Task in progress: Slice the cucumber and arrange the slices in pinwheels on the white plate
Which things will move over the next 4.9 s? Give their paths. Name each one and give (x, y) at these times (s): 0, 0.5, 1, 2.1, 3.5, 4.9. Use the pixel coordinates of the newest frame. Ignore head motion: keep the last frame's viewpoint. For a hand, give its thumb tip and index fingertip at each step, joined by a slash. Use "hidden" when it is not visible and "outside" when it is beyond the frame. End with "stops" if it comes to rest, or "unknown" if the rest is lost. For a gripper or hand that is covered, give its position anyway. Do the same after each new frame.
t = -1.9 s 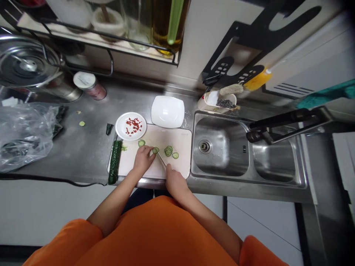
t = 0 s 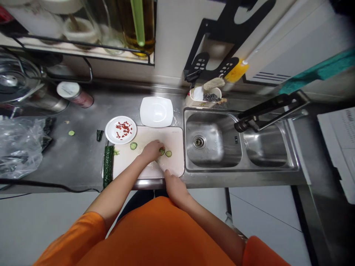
kitchen knife: (162, 169) (162, 169) (163, 164) (155, 160) (159, 165) (161, 166)
cucumber slice: (161, 151) (161, 149) (149, 151) (147, 149) (134, 145) hidden
cucumber slice: hidden hidden (160, 150) (160, 150) (160, 150) (147, 150)
left hand: (160, 151)/(163, 151) (158, 151)/(160, 152) (146, 151)/(151, 150) (147, 151)/(145, 146) (131, 146)/(130, 146) (148, 148)/(148, 148)
right hand: (172, 180)/(167, 178) (173, 179)/(168, 176) (175, 180)/(169, 173) (164, 172)/(160, 166) (173, 182)/(166, 174) (172, 181)/(167, 175)

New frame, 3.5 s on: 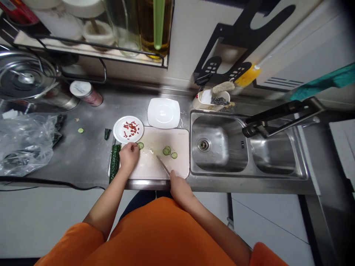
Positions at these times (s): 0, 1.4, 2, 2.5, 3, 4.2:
cucumber slice: (166, 151) (153, 151) stops
left hand: (137, 146)/(137, 146) (154, 149)/(154, 149) (150, 153)/(151, 149) (153, 153)/(152, 148) (153, 152)/(153, 148) (153, 151)/(152, 151)
right hand: (178, 184)/(171, 176) (177, 183)/(172, 177) (176, 180)/(171, 173) (171, 175)/(167, 168) (171, 174)/(166, 169) (176, 184)/(171, 177)

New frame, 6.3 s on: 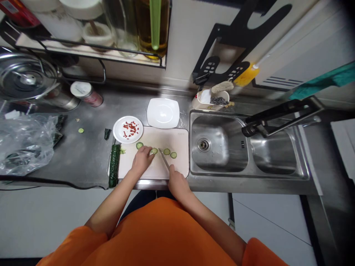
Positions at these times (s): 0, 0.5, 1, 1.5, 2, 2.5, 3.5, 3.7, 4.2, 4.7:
cucumber slice: (154, 151) (154, 150) (154, 150) (154, 150) (147, 147) hidden hidden (139, 145) stops
cucumber slice: (166, 151) (166, 151) (166, 151) (166, 151) (166, 151) (166, 151) (157, 149) stops
left hand: (153, 153)/(153, 149) (153, 153)/(153, 149) (153, 152)/(153, 149) (152, 153)/(153, 148) (146, 147)/(145, 148) (153, 146)/(154, 143) (157, 148)/(155, 148) (155, 149)/(156, 149) (155, 153)/(156, 148) (156, 152)/(156, 148)

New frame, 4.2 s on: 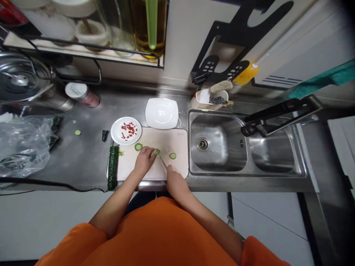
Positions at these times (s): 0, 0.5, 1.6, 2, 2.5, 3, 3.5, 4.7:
cucumber slice: (156, 151) (156, 151) (140, 146) stops
cucumber slice: (172, 156) (172, 156) (172, 156) (172, 156) (172, 156) (155, 152) stops
left hand: (154, 154)/(155, 149) (155, 153)/(155, 149) (137, 147)/(136, 147) (159, 148)/(161, 144) (172, 156)/(173, 156) (153, 152)/(154, 149) stops
right hand: (173, 178)/(168, 170) (172, 176)/(167, 171) (177, 183)/(172, 175) (175, 181)/(170, 178) (175, 180)/(170, 178) (179, 182)/(173, 175) (177, 178)/(172, 170) (171, 176)/(166, 170)

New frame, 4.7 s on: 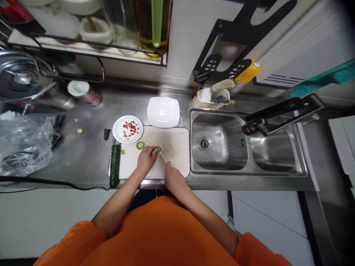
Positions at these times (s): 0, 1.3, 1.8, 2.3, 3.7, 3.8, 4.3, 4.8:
kitchen knife: (164, 160) (168, 166) (174, 167) (188, 155) stops
square white plate: (163, 112) (163, 112) (163, 112) (163, 112) (164, 112) (164, 112) (165, 128) (163, 143)
cucumber slice: (158, 149) (141, 145) hidden hidden hidden hidden hidden (139, 146)
left hand: (155, 152)/(156, 148) (141, 149)/(141, 143) (144, 147)/(146, 145) (144, 146)/(144, 145) (152, 122)/(149, 121) (154, 122)/(149, 121) (152, 140)/(149, 138) (150, 155)/(148, 153)
right hand: (172, 174)/(167, 168) (179, 182)/(173, 176) (180, 177)/(176, 166) (185, 169)/(185, 156) (180, 122)/(177, 120) (180, 122)/(177, 119) (183, 140)/(180, 135) (182, 155)/(178, 150)

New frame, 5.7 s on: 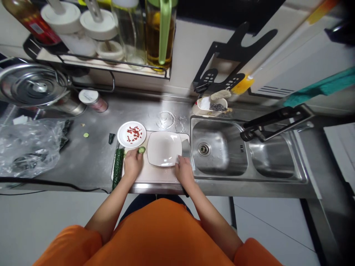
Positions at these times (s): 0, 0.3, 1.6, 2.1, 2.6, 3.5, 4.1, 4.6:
cucumber slice: (141, 150) (142, 150) (142, 150) (142, 150) (140, 149) (162, 151) (164, 148) (163, 147)
left hand: (140, 153)/(139, 148) (140, 152)/(139, 148) (143, 152)/(141, 147) (142, 151)/(143, 151) (138, 149)/(139, 150) (161, 148)/(160, 148) (162, 143)/(161, 147) (165, 145)/(162, 146)
right hand: (179, 164)/(179, 156) (173, 166)/(173, 158) (168, 164)/(166, 161) (165, 164)/(163, 164) (160, 158)/(157, 154) (164, 151)/(164, 149) (166, 148)/(167, 148) (169, 148)/(167, 148)

